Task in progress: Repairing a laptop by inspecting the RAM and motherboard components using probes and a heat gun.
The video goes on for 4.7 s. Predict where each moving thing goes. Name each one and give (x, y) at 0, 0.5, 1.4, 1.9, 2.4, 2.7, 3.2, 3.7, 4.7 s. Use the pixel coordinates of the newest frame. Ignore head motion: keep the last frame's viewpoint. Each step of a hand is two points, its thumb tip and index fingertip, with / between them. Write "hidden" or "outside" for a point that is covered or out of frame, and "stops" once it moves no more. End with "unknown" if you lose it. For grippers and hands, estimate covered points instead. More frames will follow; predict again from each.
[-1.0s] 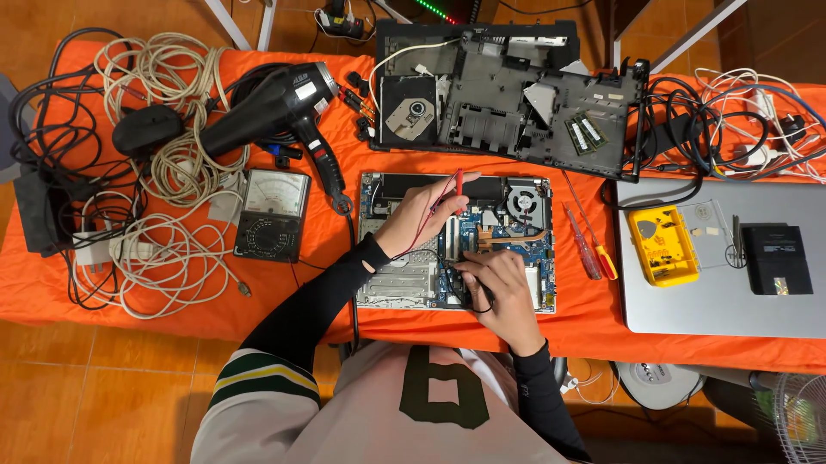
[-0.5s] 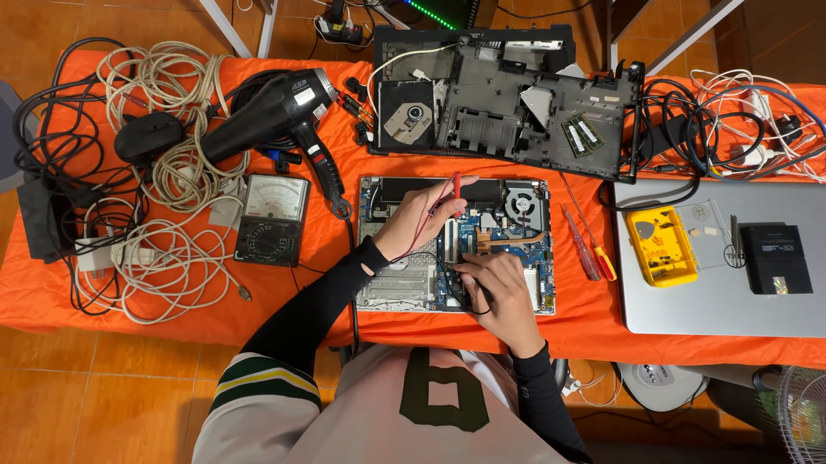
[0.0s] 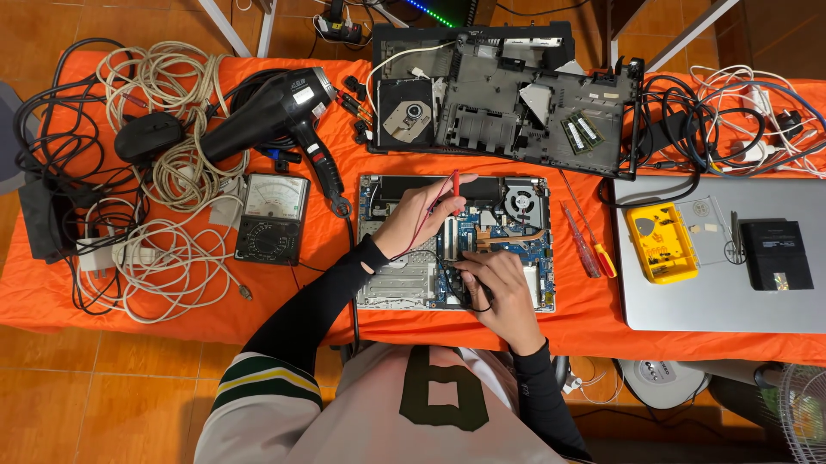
red multimeter probe: (456, 189) (456, 188) (457, 187) (456, 187) (456, 187) (455, 187) (453, 191) (492, 291) hidden
black multimeter probe: (463, 271) (464, 270) (464, 269) (464, 268) (463, 268) (463, 269) (465, 267) (358, 242) (154, 194)
left hand: (463, 202)/(471, 173) (464, 200)/(472, 171) (463, 200)/(471, 171) (462, 199)/(471, 172) (462, 200)/(471, 173) (460, 200)/(469, 174) (460, 202)/(471, 182) (477, 279)/(504, 271) (162, 207)/(142, 192)
right hand: (464, 274)/(461, 263) (465, 272)/(461, 262) (465, 272)/(461, 262) (464, 272)/(461, 262) (463, 272)/(460, 262) (463, 273)/(460, 263) (464, 272)/(462, 260) (486, 260)/(486, 237) (533, 268)/(534, 264)

